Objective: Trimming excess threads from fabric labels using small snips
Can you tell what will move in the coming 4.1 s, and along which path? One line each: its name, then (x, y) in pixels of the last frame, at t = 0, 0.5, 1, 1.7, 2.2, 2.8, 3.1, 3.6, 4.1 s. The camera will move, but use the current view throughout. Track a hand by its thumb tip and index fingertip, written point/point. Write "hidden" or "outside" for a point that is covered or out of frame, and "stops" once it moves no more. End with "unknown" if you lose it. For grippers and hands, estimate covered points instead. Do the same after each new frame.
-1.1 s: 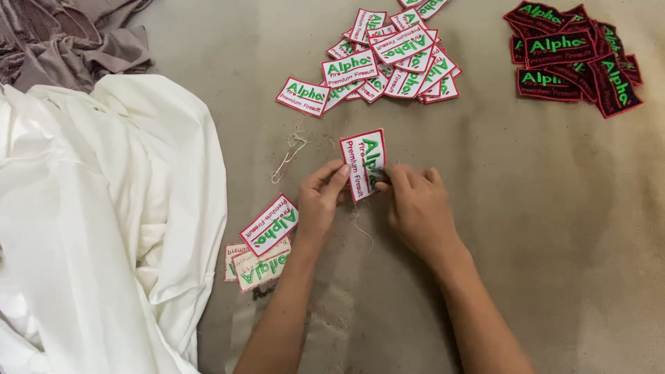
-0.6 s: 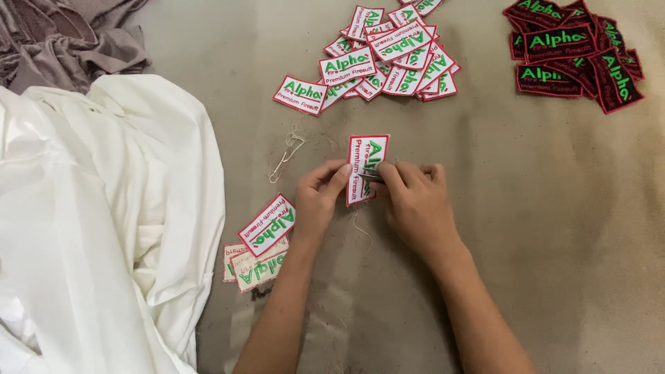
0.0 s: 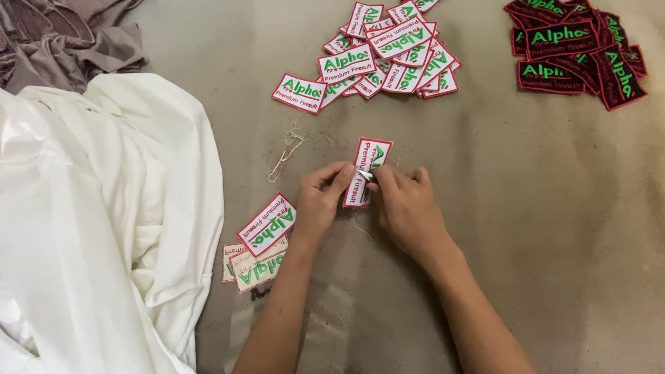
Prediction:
white Alpha label with red border: (367, 172) (364, 174) (357, 162) (362, 164) (356, 153) (343, 160) (341, 160) (361, 171) (362, 171)
small metal thread snips: (374, 178) (369, 185) (403, 170) (410, 176) (412, 173) (425, 162) (430, 157) (438, 162) (449, 158)
left hand: (356, 165)/(362, 166) (352, 166)/(359, 167) (338, 158)/(347, 158) (371, 175)/(364, 169) (361, 172)/(358, 163) (361, 175)/(351, 168) (353, 171)/(346, 162) (373, 181)/(364, 174) (372, 181)/(364, 173)
right hand: (373, 186)/(376, 184) (368, 192)/(373, 187) (384, 169)/(393, 160) (379, 172)/(378, 181) (376, 176)/(380, 178) (396, 157)/(395, 163) (413, 150)/(415, 145) (402, 152)/(400, 149) (419, 146)/(409, 144)

